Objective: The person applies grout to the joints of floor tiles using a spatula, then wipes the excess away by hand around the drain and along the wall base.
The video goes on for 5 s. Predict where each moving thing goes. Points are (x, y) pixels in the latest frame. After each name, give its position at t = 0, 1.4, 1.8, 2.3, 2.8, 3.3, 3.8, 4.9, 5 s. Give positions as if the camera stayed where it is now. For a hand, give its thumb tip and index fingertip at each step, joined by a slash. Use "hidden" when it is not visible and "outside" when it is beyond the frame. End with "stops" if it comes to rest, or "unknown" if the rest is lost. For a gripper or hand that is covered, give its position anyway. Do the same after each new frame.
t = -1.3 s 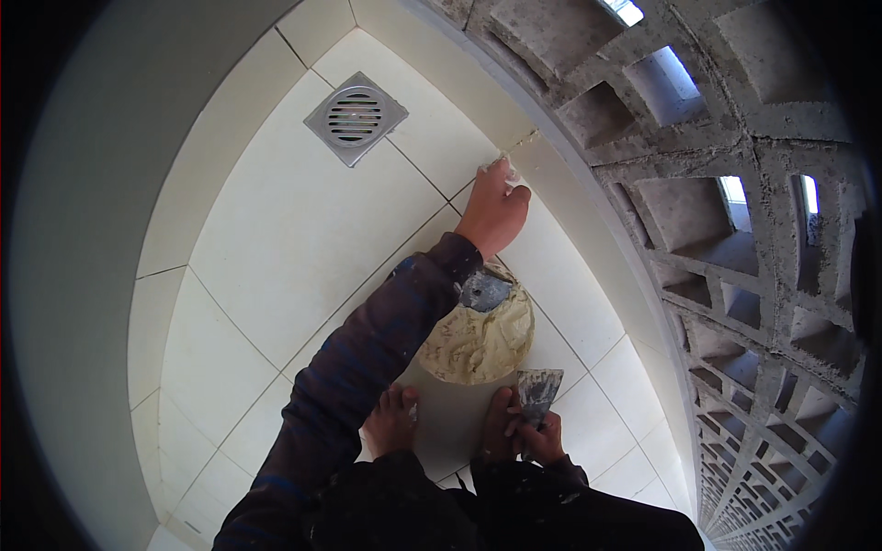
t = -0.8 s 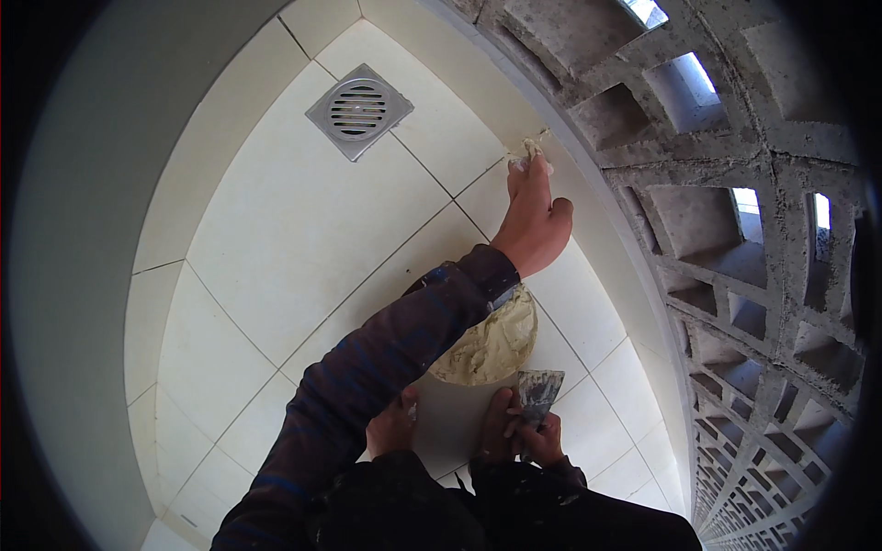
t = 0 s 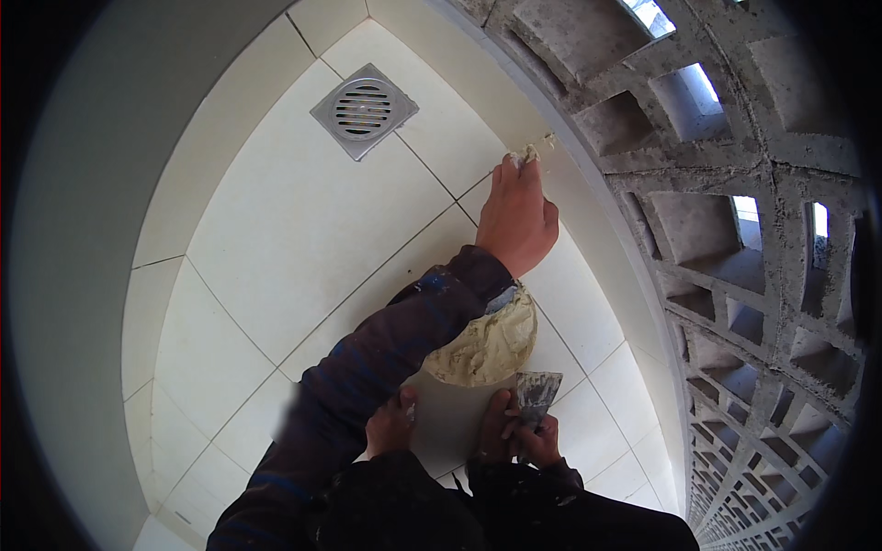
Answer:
grout-smeared putty knife with handle: (532, 412) (532, 410) (531, 411) (530, 411) (534, 420) (530, 431) (535, 425) (527, 416) (527, 418)
left hand: (538, 202)/(528, 167) (573, 212)/(552, 155) (561, 200)/(539, 152) (554, 203)/(540, 152) (484, 229)/(485, 195) (483, 387)/(473, 378) (519, 203)/(530, 185) (520, 205)/(517, 168) (514, 206)/(511, 175)
right hand: (519, 429)/(507, 415) (519, 425)/(508, 412) (517, 428)/(507, 413) (516, 429)/(505, 414) (519, 437)/(508, 422) (518, 447)/(507, 432) (523, 441)/(512, 427) (512, 434)/(501, 419) (512, 436)/(502, 421)

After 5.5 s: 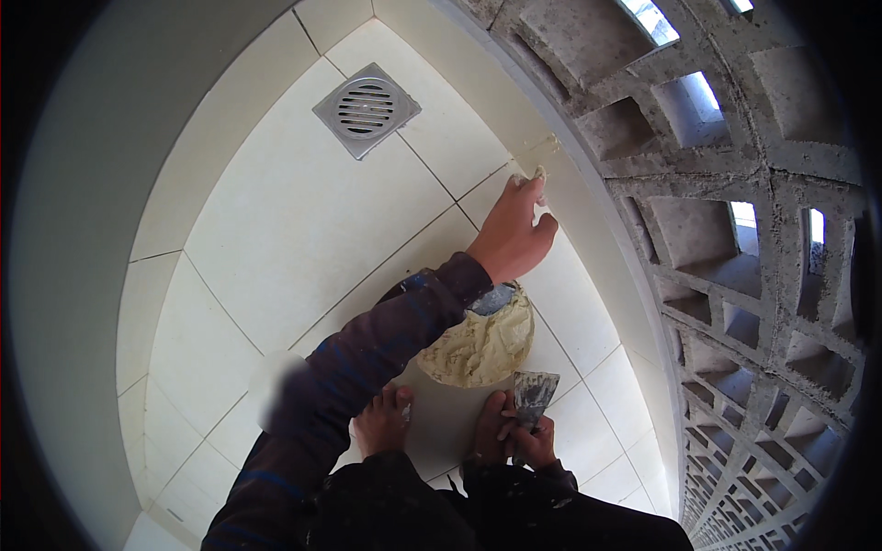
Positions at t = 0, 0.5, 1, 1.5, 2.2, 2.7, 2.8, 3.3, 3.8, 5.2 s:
grout-smeared putty knife with handle: (528, 412) (522, 418) (537, 448) (288, 68) (289, 39) (280, 57) (279, 60) (281, 57) (287, 27) (400, 142)
left hand: (539, 214)/(532, 186) (513, 218)/(511, 185) (432, 415)/(429, 391) (349, 420)/(339, 399) (341, 358)/(332, 350) (348, 355)/(339, 348) (350, 354)/(340, 348) (339, 346)/(338, 337) (352, 345)/(344, 334) (401, 329)/(395, 317)
right hand: (513, 428)/(502, 413) (507, 435)/(496, 420) (526, 463)/(516, 442) (294, 93)/(301, 73) (284, 47)/(296, 42) (278, 63)/(280, 70) (275, 67)/(277, 73) (277, 66)/(284, 34) (293, 31)/(297, 32) (413, 176)/(399, 127)

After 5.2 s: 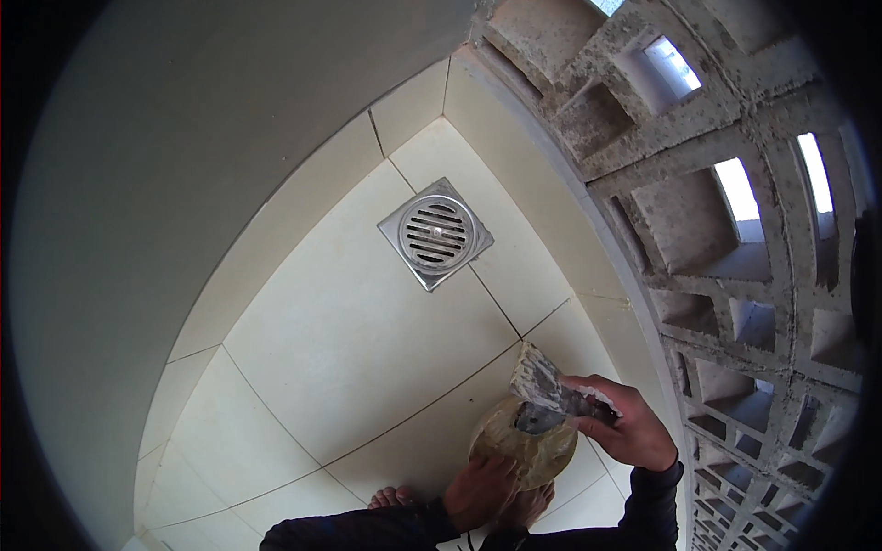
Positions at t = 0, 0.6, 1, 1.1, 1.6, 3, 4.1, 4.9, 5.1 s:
grout-smeared putty knife with handle: (565, 395) (634, 478) (628, 520) (630, 516) (628, 515) (650, 480) (657, 496) stops
left hand: (515, 492)/(507, 480) (547, 500)/(559, 489) (555, 525)/(568, 509) (557, 530)/(564, 516) (555, 542)/(560, 527) (517, 149)/(504, 124) (630, 354)/(632, 329) (625, 343)/(623, 308) (635, 362)/(636, 329)
right hand: (576, 429)/(567, 383) (628, 498)/(642, 464) (628, 529)/(618, 524) (631, 525)/(622, 517) (627, 523)/(619, 517) (649, 488)/(644, 480) (658, 503)/(651, 495) stops

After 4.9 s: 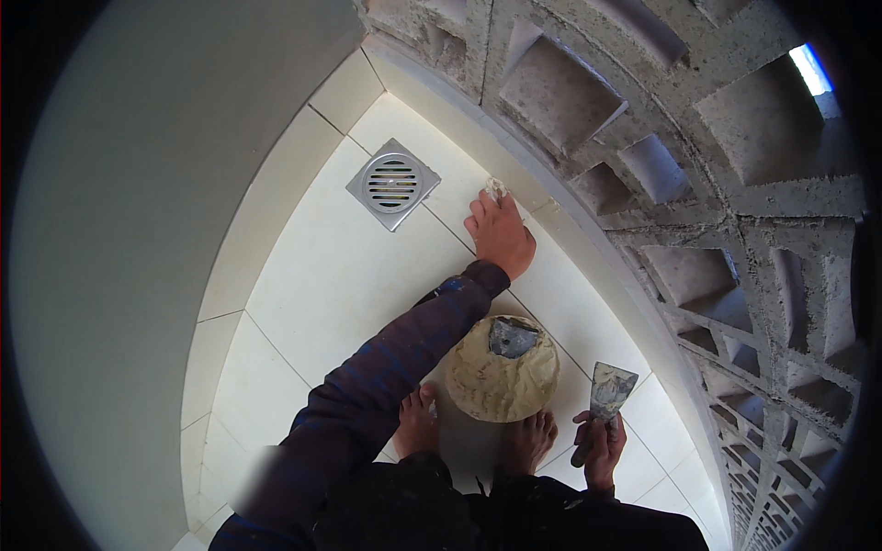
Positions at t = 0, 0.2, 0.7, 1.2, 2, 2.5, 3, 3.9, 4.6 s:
grout-smeared putty knife with handle: (601, 410) (607, 410) (604, 406) (606, 407) (610, 401) (592, 397) (585, 378) (580, 376) (577, 373)
left hand: (516, 230)/(508, 198) (536, 249)/(531, 217) (514, 227)/(503, 195) (521, 244)/(514, 215) (498, 200)/(484, 174) (495, 258)/(500, 230) (432, 208)/(433, 183) (415, 230)/(413, 202) (430, 235)/(419, 215)
right hand: (602, 418)/(596, 408) (605, 416)/(600, 406) (603, 415)/(596, 404) (605, 415)/(599, 405) (610, 409)/(603, 400) (591, 405)/(584, 396) (585, 387)/(578, 379) (580, 384)/(572, 378) (577, 382)/(570, 375)

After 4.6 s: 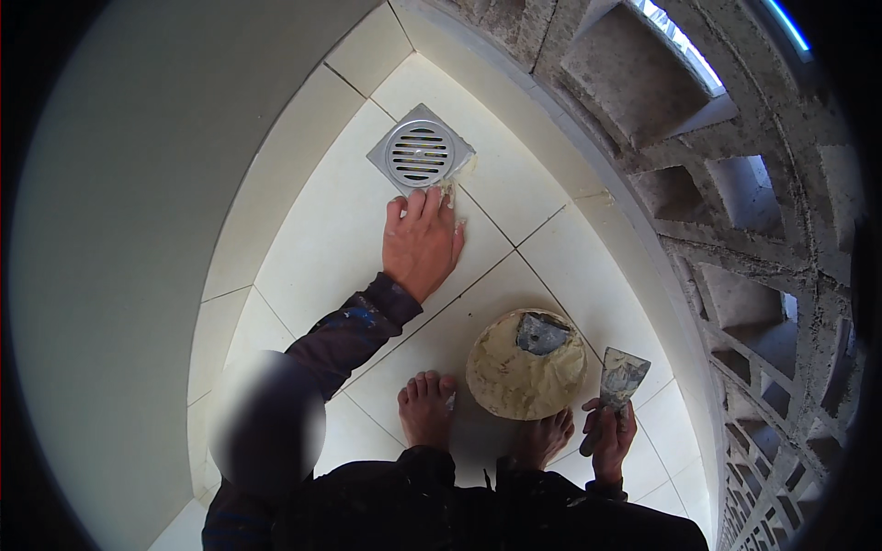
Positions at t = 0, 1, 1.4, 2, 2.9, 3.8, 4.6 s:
grout-smeared putty knife with handle: (612, 397) (612, 393) (611, 395) (584, 381) (583, 350) (595, 347) (600, 349)
left hand: (459, 228)/(447, 203) (480, 211)/(464, 170) (427, 234)/(425, 198) (388, 265)/(390, 237) (447, 151)/(454, 153) (471, 173)/(467, 160) (469, 177)/(475, 155)
right hand: (611, 407)/(604, 398) (610, 403)/(603, 394) (610, 407)/(602, 397) (583, 393)/(573, 381) (580, 364)/(572, 352) (593, 359)/(582, 350) (597, 362)/(589, 349)

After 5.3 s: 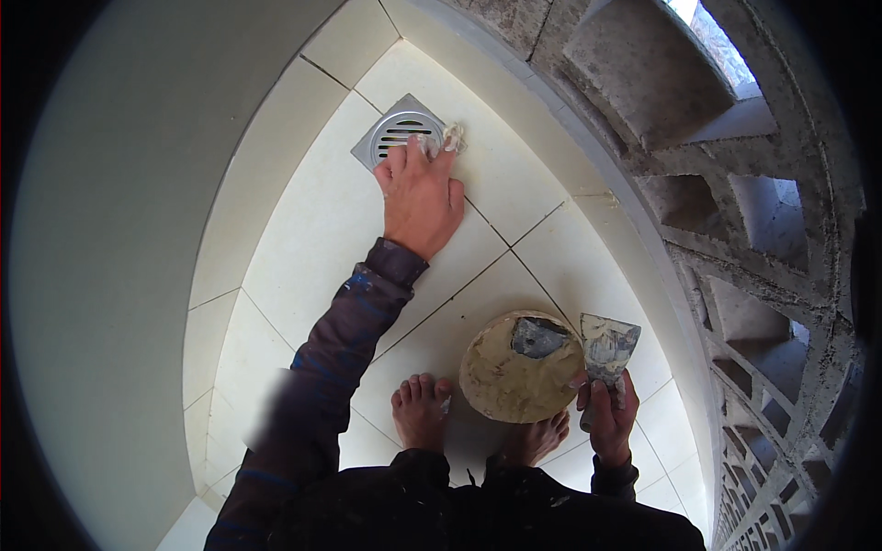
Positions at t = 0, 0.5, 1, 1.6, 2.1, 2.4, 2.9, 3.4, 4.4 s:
left hand: (451, 183)/(456, 144) (451, 186)/(459, 146) (458, 165)/(457, 134) (454, 165)/(452, 136) (437, 138)/(422, 121) (440, 136)/(434, 112) (425, 125)/(429, 115) (383, 127)/(385, 116) (337, 178)/(348, 147)
right hand: (599, 383)/(592, 368) (600, 380)/(592, 367) (598, 381)/(588, 371) (597, 381)/(586, 373) (599, 378)/(586, 372) (598, 379)/(587, 371) (593, 379)/(581, 370) (594, 382)/(583, 372) (590, 392)/(579, 382)

